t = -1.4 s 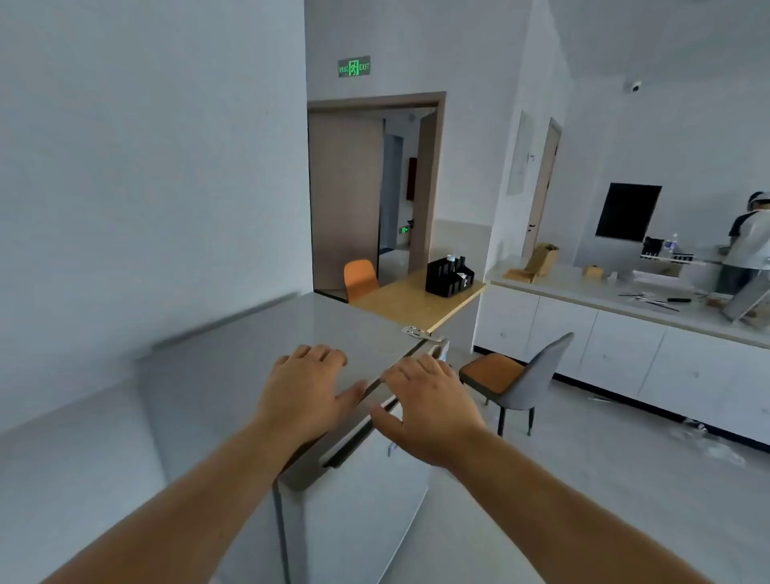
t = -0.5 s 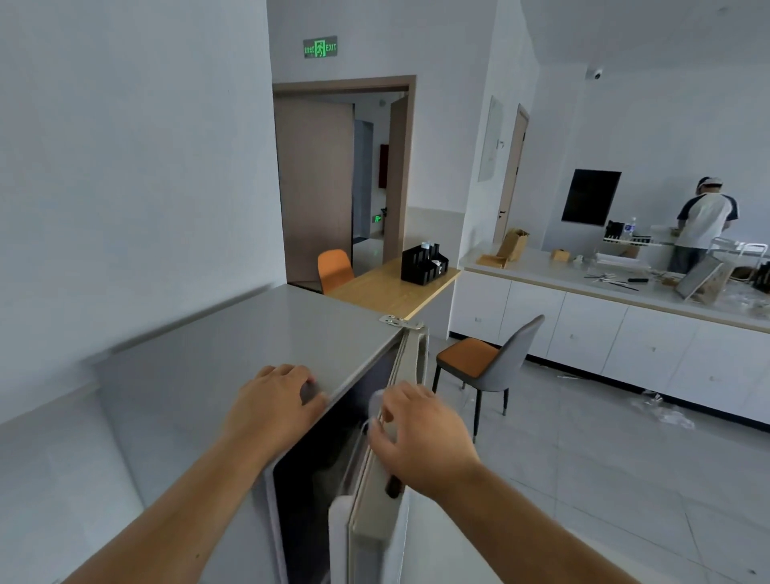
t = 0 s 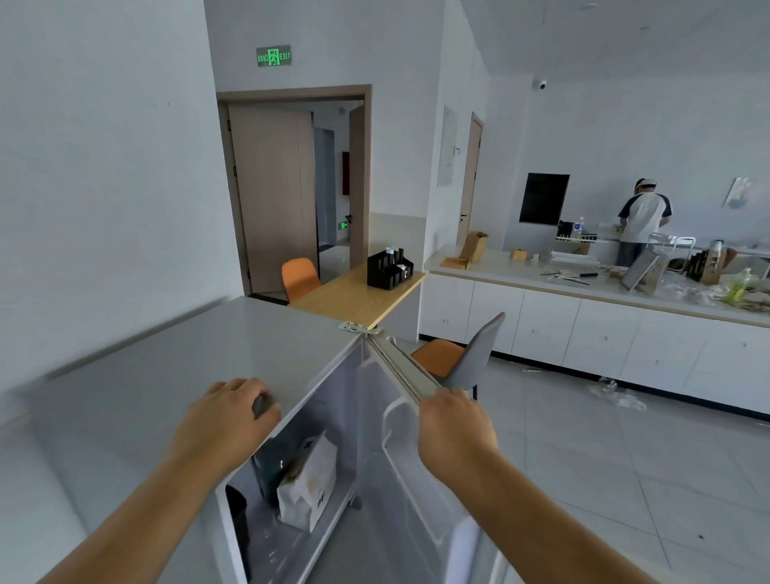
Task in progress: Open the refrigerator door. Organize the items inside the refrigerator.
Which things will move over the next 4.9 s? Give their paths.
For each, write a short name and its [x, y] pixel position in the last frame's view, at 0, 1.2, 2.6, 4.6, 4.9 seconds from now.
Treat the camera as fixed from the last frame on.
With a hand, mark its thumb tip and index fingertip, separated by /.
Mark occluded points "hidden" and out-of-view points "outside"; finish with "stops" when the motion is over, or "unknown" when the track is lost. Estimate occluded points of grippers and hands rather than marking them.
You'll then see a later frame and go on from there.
refrigerator door: [423, 482] [468, 446] [399, 404] stops
white and yellow milk carton: [309, 482] [309, 482] [305, 460] [314, 425] [314, 425]
left hand: [276, 405]/[268, 403] [294, 416]/[285, 401] [310, 497]/[279, 489] [272, 455]/[274, 455] [295, 493]/[292, 488]
right hand: [441, 427]/[431, 414] [446, 415]/[453, 373] [299, 463]/[311, 476] [272, 468]/[269, 432] [300, 510]/[296, 460]

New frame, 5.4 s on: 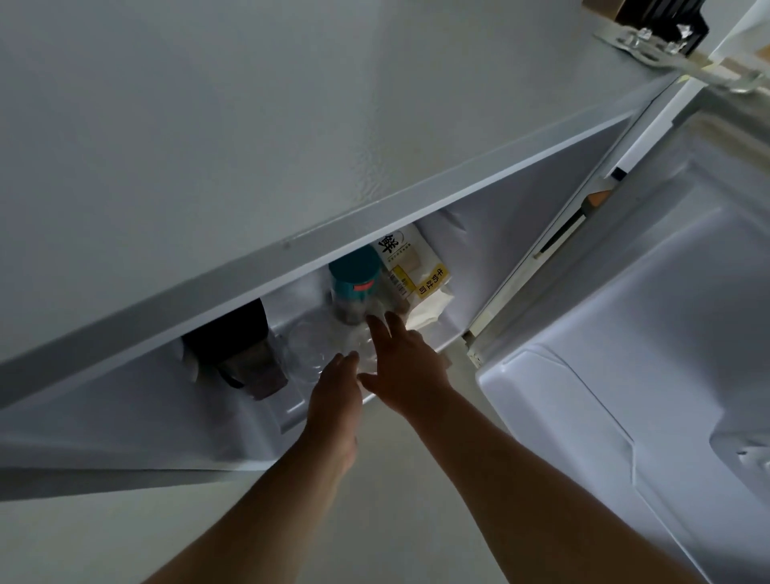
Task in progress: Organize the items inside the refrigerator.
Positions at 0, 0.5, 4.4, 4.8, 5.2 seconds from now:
dark brown lidded container: [237, 347] [237, 347] [256, 339] [272, 340] [272, 340]
left hand: [350, 356]/[349, 353] [295, 372]/[309, 361] unknown
right hand: [357, 378]/[372, 312] [304, 365]/[302, 312] [276, 383]/[249, 350] [324, 367]/[300, 350] [382, 332]/[409, 325]

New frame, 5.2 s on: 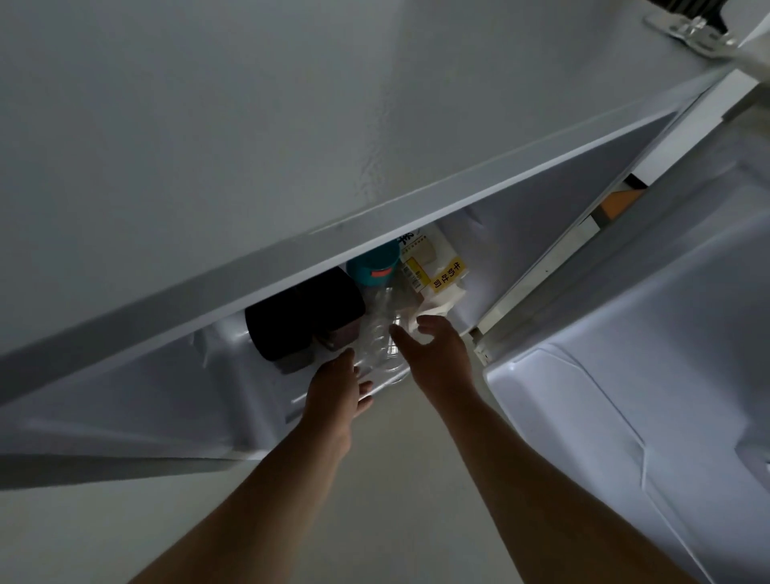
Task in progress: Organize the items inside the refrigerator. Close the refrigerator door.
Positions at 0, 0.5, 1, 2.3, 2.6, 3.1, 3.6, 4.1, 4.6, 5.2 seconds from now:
clear plastic cup: [383, 337] [386, 329] [390, 329] [401, 347] [403, 377] outside outside outside [71, 536] [106, 498]
left hand: [348, 352]/[356, 355] [354, 348]/[361, 352] [359, 323]/[364, 333] [398, 327]/[382, 333] [396, 349]/[385, 360] [399, 425]/[386, 439] outside/[274, 577] [140, 571]/[159, 567] [149, 460]/[170, 468] [170, 441]/[177, 464]
right hand: [392, 325]/[418, 319] [376, 341]/[423, 326] [413, 305]/[407, 332] [404, 316]/[400, 341] [413, 339]/[404, 360] [423, 424]/[405, 439] [306, 574]/[307, 579] [155, 568]/[177, 556] [173, 468]/[198, 473] [168, 454]/[233, 450]

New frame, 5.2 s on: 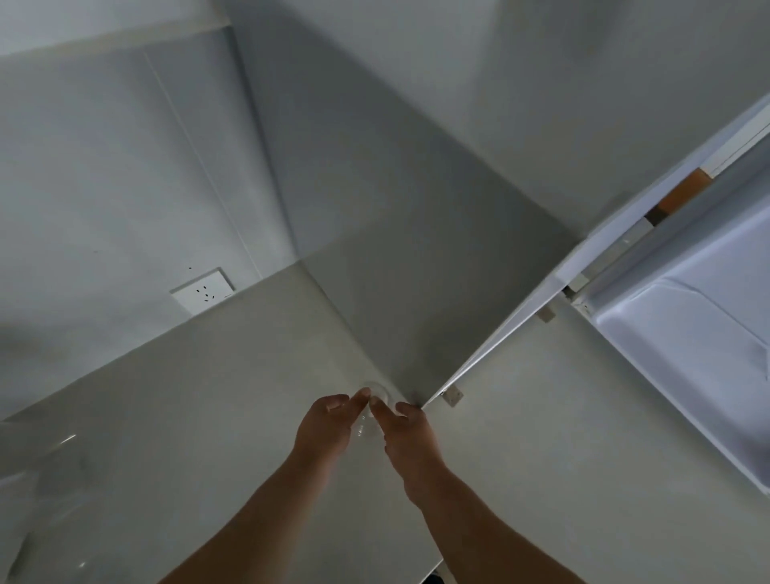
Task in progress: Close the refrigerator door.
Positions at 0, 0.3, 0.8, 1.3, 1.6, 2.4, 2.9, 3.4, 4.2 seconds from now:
refrigerator door: [704, 313] [704, 313] [704, 313] [704, 313] outside outside outside outside outside
clear plastic cup: [371, 412] [376, 422] [388, 436] hidden hidden hidden hidden hidden hidden
left hand: [368, 384]/[359, 410] [362, 389]/[340, 397] [493, 421]/[490, 440] outside outside outside/[767, 69] [769, 94]/[753, 71] outside/[744, 74] outside/[754, 64]
right hand: [373, 393]/[394, 399] [386, 399]/[391, 428] [527, 414]/[524, 420] outside outside outside outside outside outside/[754, 214]

